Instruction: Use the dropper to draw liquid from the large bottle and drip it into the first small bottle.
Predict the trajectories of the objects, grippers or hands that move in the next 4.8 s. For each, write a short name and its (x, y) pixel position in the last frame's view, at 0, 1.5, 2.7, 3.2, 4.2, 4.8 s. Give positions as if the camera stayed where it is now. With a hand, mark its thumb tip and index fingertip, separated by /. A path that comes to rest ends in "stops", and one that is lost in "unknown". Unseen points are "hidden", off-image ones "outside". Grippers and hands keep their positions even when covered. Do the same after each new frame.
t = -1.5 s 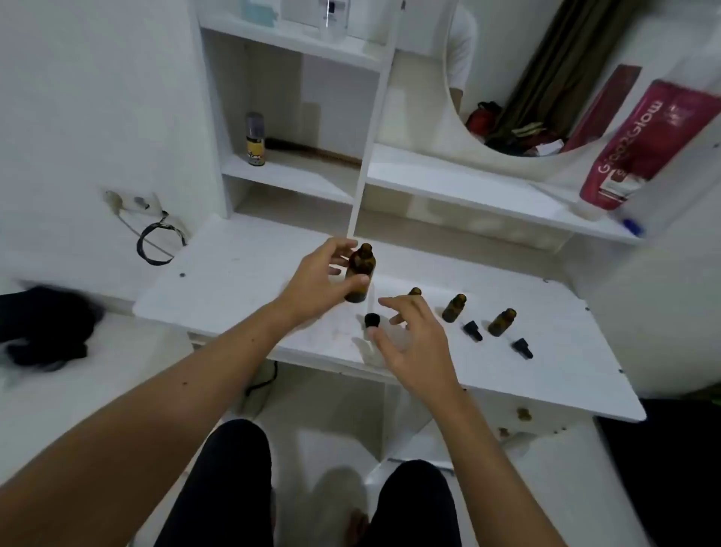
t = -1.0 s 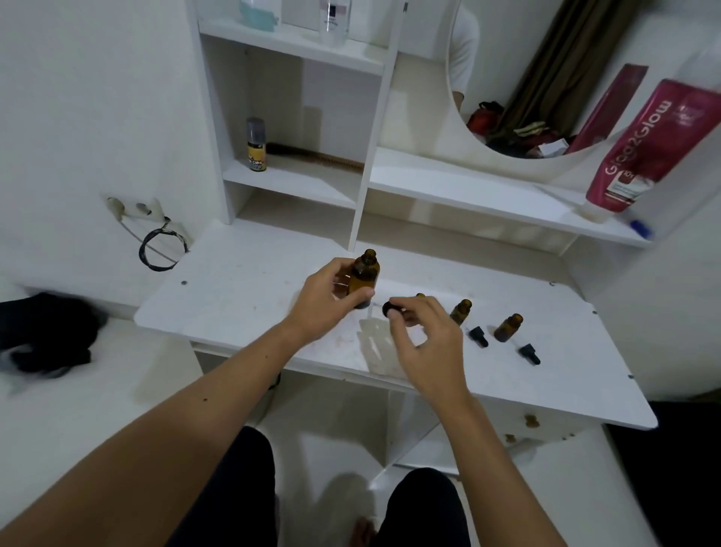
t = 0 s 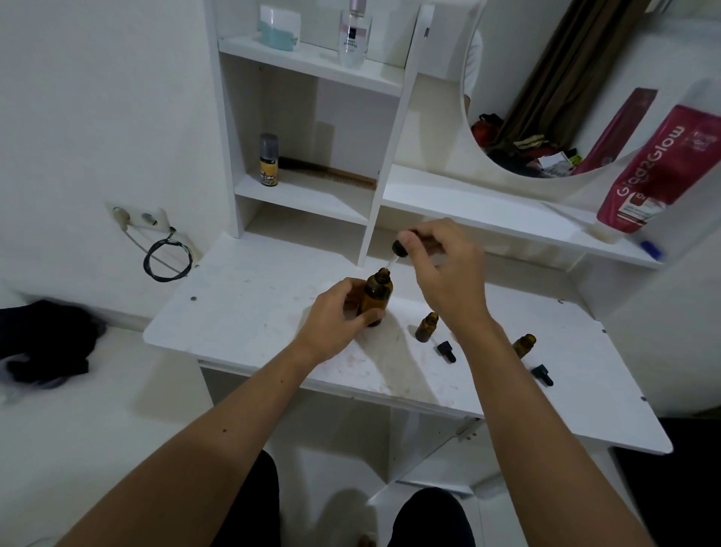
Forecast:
long glass dropper with black cap: (400, 248) (431, 233) (448, 303) (446, 300) (452, 248) (394, 255)
left hand: (382, 311)/(370, 288) (378, 323)/(351, 289) (431, 330)/(428, 317) (429, 330)/(426, 315) (386, 318)/(374, 316) (381, 312)/(367, 289)
right hand: (406, 234)/(406, 235) (444, 219)/(439, 219) (455, 291)/(453, 294) (452, 287)/(450, 294) (466, 235)/(462, 232) (399, 242)/(398, 241)

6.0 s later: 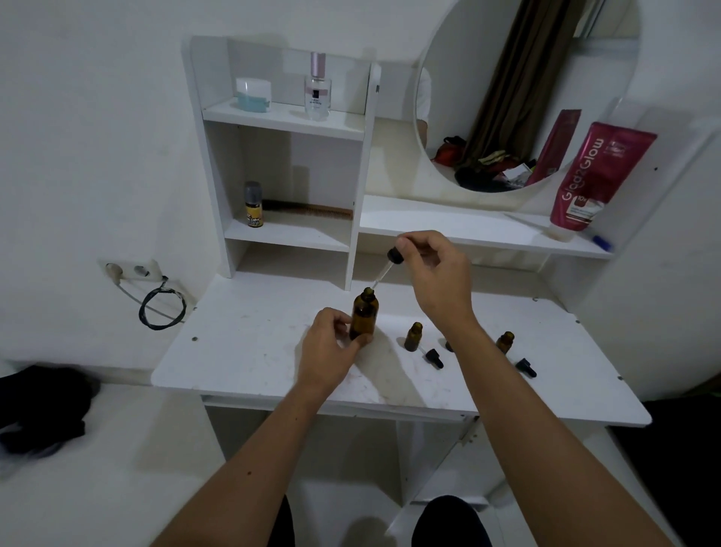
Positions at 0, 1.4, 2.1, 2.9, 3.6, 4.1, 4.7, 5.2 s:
long glass dropper with black cap: (395, 255) (428, 312) (431, 307) (392, 257) (370, 293) (370, 290) (435, 260) (454, 292)
left hand: (369, 336)/(348, 322) (419, 341)/(415, 328) (421, 340)/(412, 324) (372, 332)/(357, 306) (368, 330)/(355, 310) (369, 330)/(356, 310) (399, 356)/(379, 339) (424, 349)/(404, 322)
right hand: (403, 242)/(401, 240) (432, 299)/(430, 304) (434, 294)/(433, 297) (400, 246)/(400, 244) (372, 280)/(375, 285) (373, 278)/(374, 277) (446, 249)/(442, 246) (464, 283)/(462, 281)

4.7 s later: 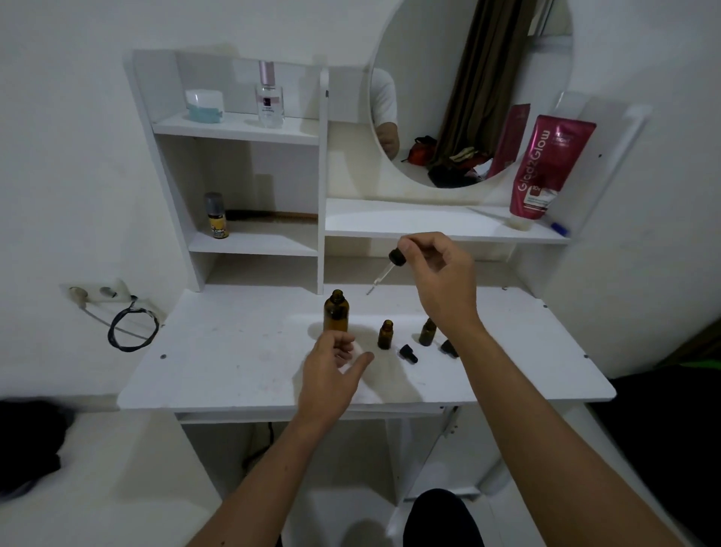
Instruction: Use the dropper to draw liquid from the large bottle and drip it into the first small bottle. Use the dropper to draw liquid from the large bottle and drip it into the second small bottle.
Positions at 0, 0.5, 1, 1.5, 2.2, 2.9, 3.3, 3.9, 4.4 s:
long glass dropper with black cap: (397, 257) (419, 287) (399, 308) (396, 310) (403, 288) (357, 249) (342, 276) (339, 292) (339, 292)
left hand: (372, 355)/(352, 339) (396, 346)/(376, 321) (391, 339)/(389, 325) (389, 340)/(387, 326) (384, 344)/(372, 325) (347, 333)/(326, 311) (343, 332)/(327, 312) (345, 336)/(325, 314) (372, 353)/(357, 332)
right hand: (406, 245)/(402, 243) (428, 277)/(425, 276) (403, 295)/(402, 301) (400, 298)/(398, 303) (406, 276)/(406, 273) (363, 236)/(362, 234) (343, 265)/(342, 262) (353, 283)/(359, 272) (412, 345)/(416, 335)

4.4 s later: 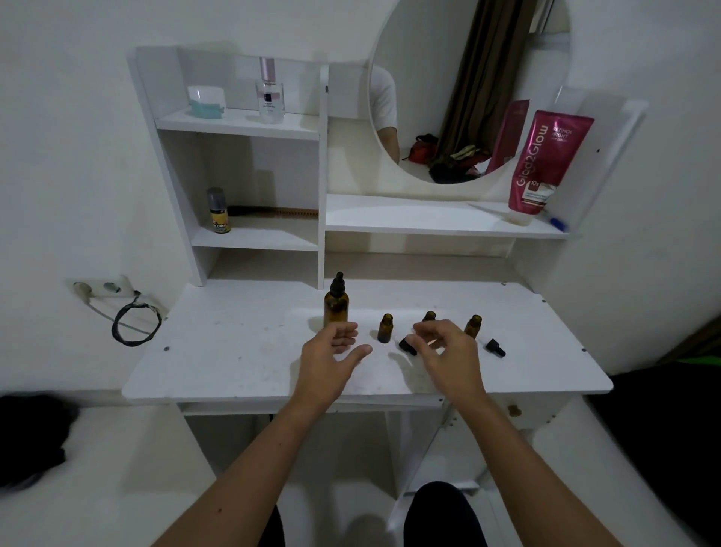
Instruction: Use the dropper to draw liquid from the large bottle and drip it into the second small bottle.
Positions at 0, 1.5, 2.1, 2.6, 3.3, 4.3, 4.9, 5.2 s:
long glass dropper with black cap: (338, 285) (338, 285) (338, 285) (338, 285) (338, 285) (337, 287) (338, 270) (379, 228)
small black dropper cap: (408, 346) (388, 318) (389, 315) (387, 318) (388, 319) hidden hidden (385, 317)
left hand: (371, 345)/(356, 325) (387, 334)/(386, 320) (382, 335)/(385, 321) (380, 333)/(383, 320) (384, 334)/(380, 324) (347, 322)/(329, 305) (346, 323)/(326, 306) (352, 333)/(323, 316)
right hand: (410, 337)/(415, 328) (394, 312)/(383, 304) (379, 313)/(392, 309) (393, 316)/(385, 306) (387, 320)/(386, 315) (337, 277)/(336, 275) (340, 258)/(336, 256) (385, 217)/(382, 213)

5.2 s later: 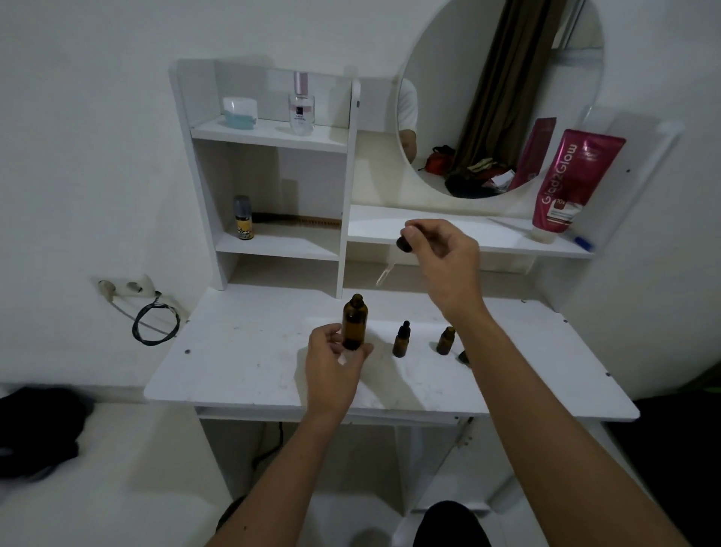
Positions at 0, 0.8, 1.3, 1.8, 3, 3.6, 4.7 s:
long glass dropper with black cap: (404, 242) (471, 304) (458, 314) (456, 316) (380, 263) (358, 301) (460, 263)
left hand: (371, 346)/(342, 328) (453, 348)/(441, 328) (448, 345)/(449, 334) (449, 345)/(448, 333) (370, 339)/(342, 313) (362, 334)/(343, 315) (392, 361)/(375, 343)
right hand: (412, 232)/(408, 228) (481, 295)/(478, 291) (467, 305)/(462, 306) (463, 306)/(458, 307) (386, 253)/(384, 248) (356, 286)/(356, 288) (474, 253)/(470, 248)

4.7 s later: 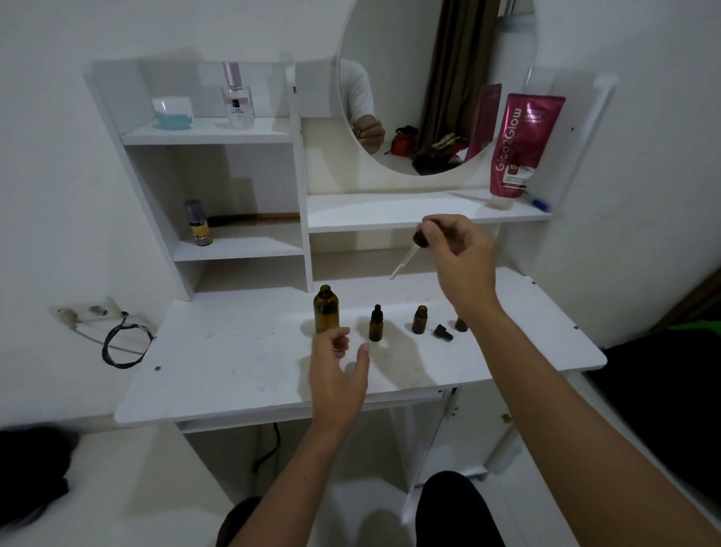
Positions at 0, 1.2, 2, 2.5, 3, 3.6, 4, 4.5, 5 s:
long glass dropper with black cap: (420, 239) (431, 290) (436, 280) (400, 258) (342, 251) (337, 244) (328, 269) (325, 288) (325, 262)
left hand: (367, 346)/(348, 330) (422, 324)/(420, 311) (423, 328)/(409, 309) (368, 342)/(360, 339) (342, 328)/(317, 305) (338, 325)/(321, 312) (338, 326)/(322, 312) (338, 326)/(322, 312) (336, 328)/(316, 310)
right hand: (430, 227)/(426, 223) (434, 283)/(432, 286) (440, 272)/(436, 269) (407, 248)/(404, 242) (348, 241)/(344, 237) (342, 233)/(341, 228) (329, 260)/(327, 256) (323, 278)/(324, 283) (327, 253)/(324, 248)

